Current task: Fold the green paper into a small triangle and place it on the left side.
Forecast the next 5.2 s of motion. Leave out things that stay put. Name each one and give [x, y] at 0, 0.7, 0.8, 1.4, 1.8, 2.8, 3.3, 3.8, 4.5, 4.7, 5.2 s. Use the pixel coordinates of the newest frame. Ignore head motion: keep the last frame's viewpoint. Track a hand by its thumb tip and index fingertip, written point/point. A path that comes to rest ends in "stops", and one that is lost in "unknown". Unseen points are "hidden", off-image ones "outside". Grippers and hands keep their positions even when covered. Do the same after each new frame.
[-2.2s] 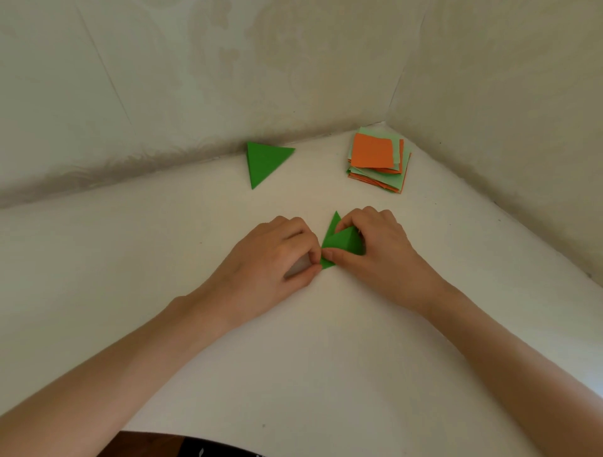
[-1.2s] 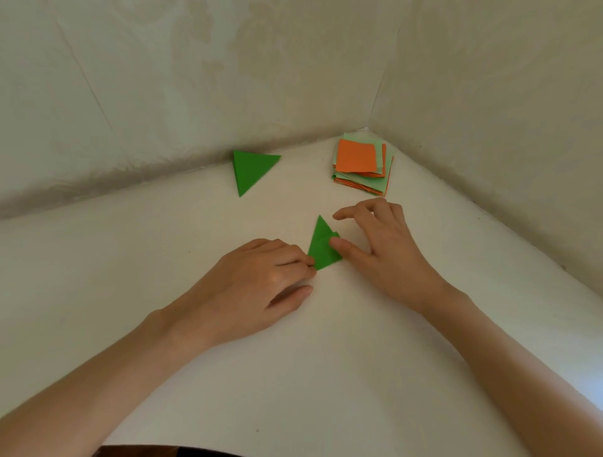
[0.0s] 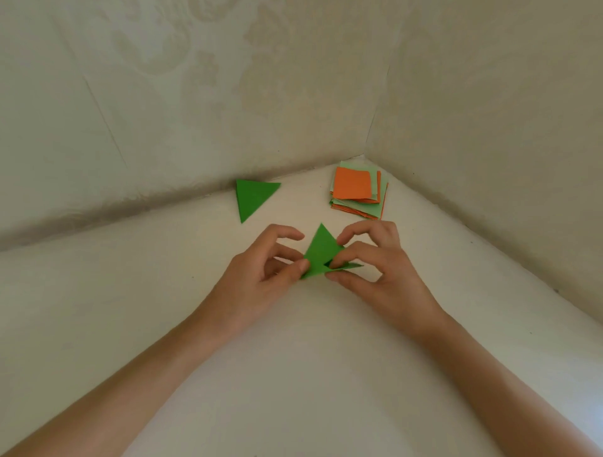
green folded paper triangle: [323, 251] [327, 269] [329, 274] [318, 254] [319, 245] [330, 251] [323, 258] [315, 276] stops
left hand: [304, 262]/[306, 243] [314, 285]/[315, 266] [313, 283]/[321, 274] [297, 256]/[303, 254] [303, 257]/[310, 253] [306, 266]/[308, 258] [304, 269]/[305, 262] [297, 301]/[294, 300] [288, 317]/[295, 299] [288, 314]/[297, 299] [290, 312]/[289, 292]
right hand: [327, 270]/[326, 264] [329, 268]/[323, 270] [330, 266]/[327, 270] [331, 285]/[324, 273] [315, 276]/[312, 269] [345, 236]/[325, 251] [332, 265]/[327, 260] [340, 283]/[320, 284] [376, 265]/[342, 239] [361, 293]/[310, 270] [363, 301]/[312, 283]

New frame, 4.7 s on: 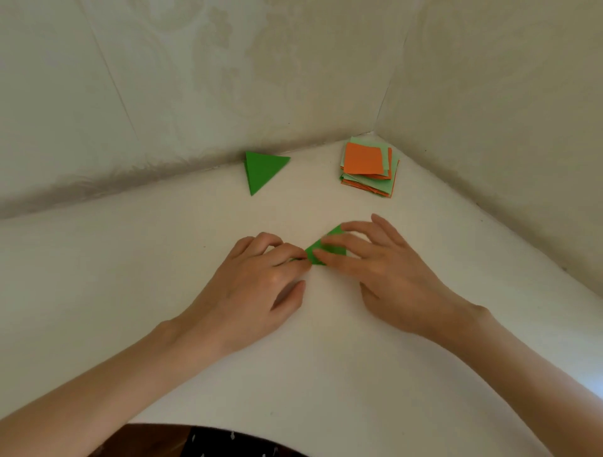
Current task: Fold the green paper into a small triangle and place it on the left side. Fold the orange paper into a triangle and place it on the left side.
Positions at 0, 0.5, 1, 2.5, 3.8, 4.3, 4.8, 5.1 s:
green folded paper triangle: [327, 248] [329, 247] [328, 250] [271, 168] stops
orange paper: [363, 159] [363, 159] [363, 159] hidden [319, 269] [311, 262] [306, 257] [314, 265]
left hand: [301, 283]/[308, 271] [303, 282]/[300, 264] [314, 259]/[302, 269] [269, 192]/[259, 184] [319, 243]/[326, 215] [322, 242]/[328, 234] [324, 240]/[332, 227] [329, 249]/[330, 230]
right hand: [373, 265]/[321, 243] [374, 273]/[323, 256] [322, 244]/[313, 223] [314, 156]/[320, 137] [333, 263]/[335, 257] [351, 249]/[345, 246] [351, 252]/[339, 242] [351, 270]/[335, 261]

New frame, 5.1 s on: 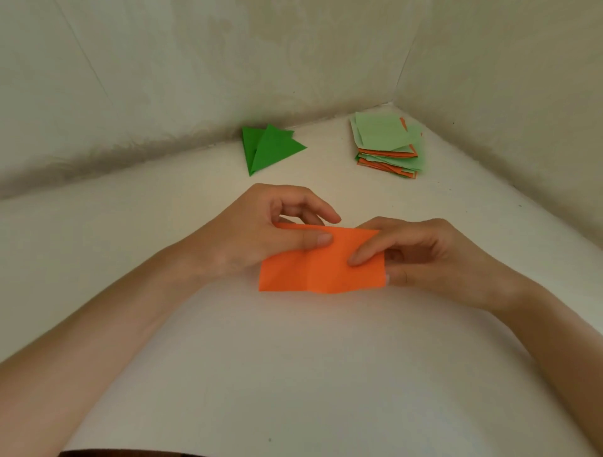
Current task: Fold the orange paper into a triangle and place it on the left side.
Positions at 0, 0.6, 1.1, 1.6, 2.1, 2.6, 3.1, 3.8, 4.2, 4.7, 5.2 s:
orange paper: [322, 261] [327, 249] [330, 250] [330, 246] [334, 274] [343, 264] [332, 249] [332, 277] [336, 279] [321, 277] [309, 275]
left hand: [340, 243]/[341, 220] [336, 237]/[353, 221] [345, 244]/[361, 217] [342, 241]/[357, 214] [343, 253]/[340, 244] [346, 224]/[340, 230] [331, 199]/[329, 221] [317, 226]/[310, 216] [291, 251]/[302, 239] [291, 261]/[306, 255] [273, 264]/[307, 259]
right hand: [367, 271]/[346, 257] [360, 244]/[365, 236] [362, 237]/[356, 205] [367, 233]/[358, 233] [362, 222]/[355, 247] [348, 228]/[378, 261] [345, 229]/[369, 263] [350, 259]/[332, 225] [369, 272]/[337, 253] [362, 284]/[337, 270] [326, 275]/[331, 277]

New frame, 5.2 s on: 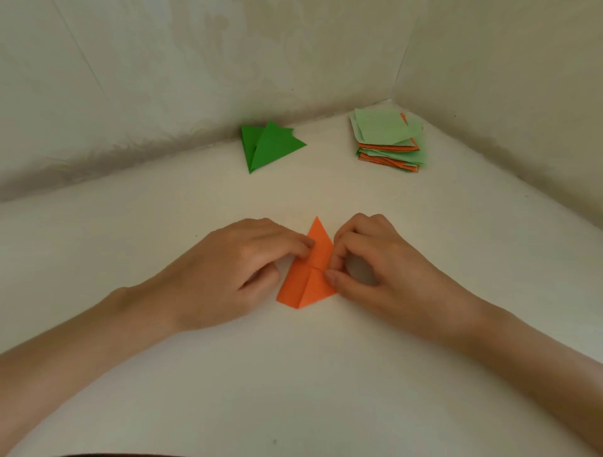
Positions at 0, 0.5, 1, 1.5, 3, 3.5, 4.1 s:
orange paper: [312, 270] [317, 268] [325, 257] [323, 254] [322, 237] [324, 236] [317, 237]
left hand: [274, 260]/[309, 254] [273, 283]/[315, 281] [279, 288]/[325, 268] [314, 298]/[328, 252] [304, 252]/[322, 246] [311, 276]/[314, 249] [269, 224]/[301, 175]
right hand: [329, 269]/[334, 273] [329, 276]/[337, 267] [356, 266]/[349, 248] [342, 290]/[348, 261] [332, 229]/[352, 240] [345, 230]/[343, 209] [335, 243]/[328, 233]

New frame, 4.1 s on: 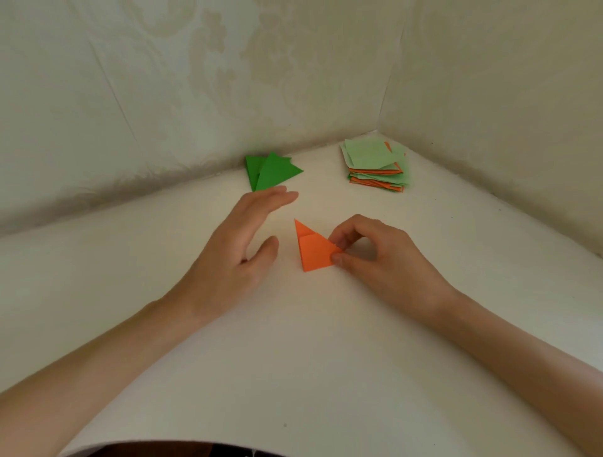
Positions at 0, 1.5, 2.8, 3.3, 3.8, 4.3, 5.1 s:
orange paper: [316, 249] [324, 257] [319, 249] [312, 257] [335, 257] [334, 256] [327, 256]
left hand: [274, 238]/[300, 195] [294, 246]/[308, 235] [284, 216]/[299, 229] [305, 251]/[307, 241] [296, 266]/[325, 266] [284, 279]/[317, 266] [286, 284]/[312, 263]
right hand: [331, 253]/[325, 244] [349, 265]/[356, 256] [347, 242]/[336, 240] [339, 235]/[334, 240] [365, 256]/[352, 259] [420, 256]/[368, 249] [377, 270]/[344, 258]

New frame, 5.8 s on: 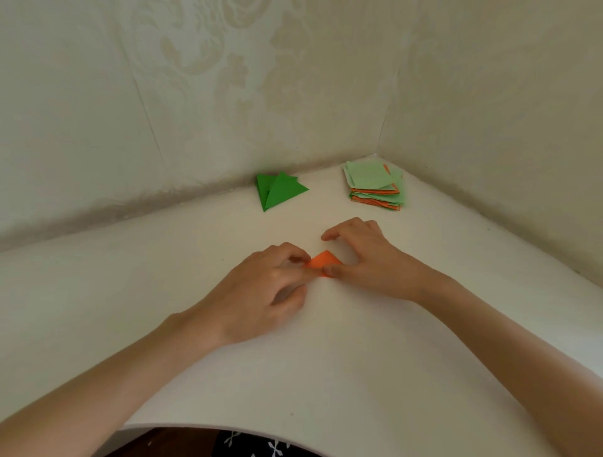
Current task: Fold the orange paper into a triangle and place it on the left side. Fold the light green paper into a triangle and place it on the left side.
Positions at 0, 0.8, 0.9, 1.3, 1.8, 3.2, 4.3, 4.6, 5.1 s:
green folded paper triangle: [284, 189] [284, 189] [284, 189] [284, 189] [269, 181] [276, 180] stops
orange paper: [324, 263] [286, 186] [278, 179] [277, 187] [275, 195] [280, 191] stops
light green paper: [368, 174] [368, 174] [368, 174] [368, 174] [368, 174] [365, 171] [335, 244] [334, 244] [339, 267]
left hand: [303, 287]/[327, 273] [274, 203]/[275, 198] [267, 196]/[267, 191] [273, 203]/[281, 201] [256, 207]/[269, 201] [325, 222]/[331, 217] [318, 240]/[320, 218] [325, 242]/[327, 218] [349, 262]/[349, 239]
right hand: [321, 267]/[317, 242] [292, 189]/[287, 175] [285, 181]/[279, 170] [285, 192]/[279, 188] [287, 199]/[273, 193] [387, 180]/[381, 186] [372, 248]/[361, 241] [369, 245]/[374, 248] [358, 253]/[367, 241]

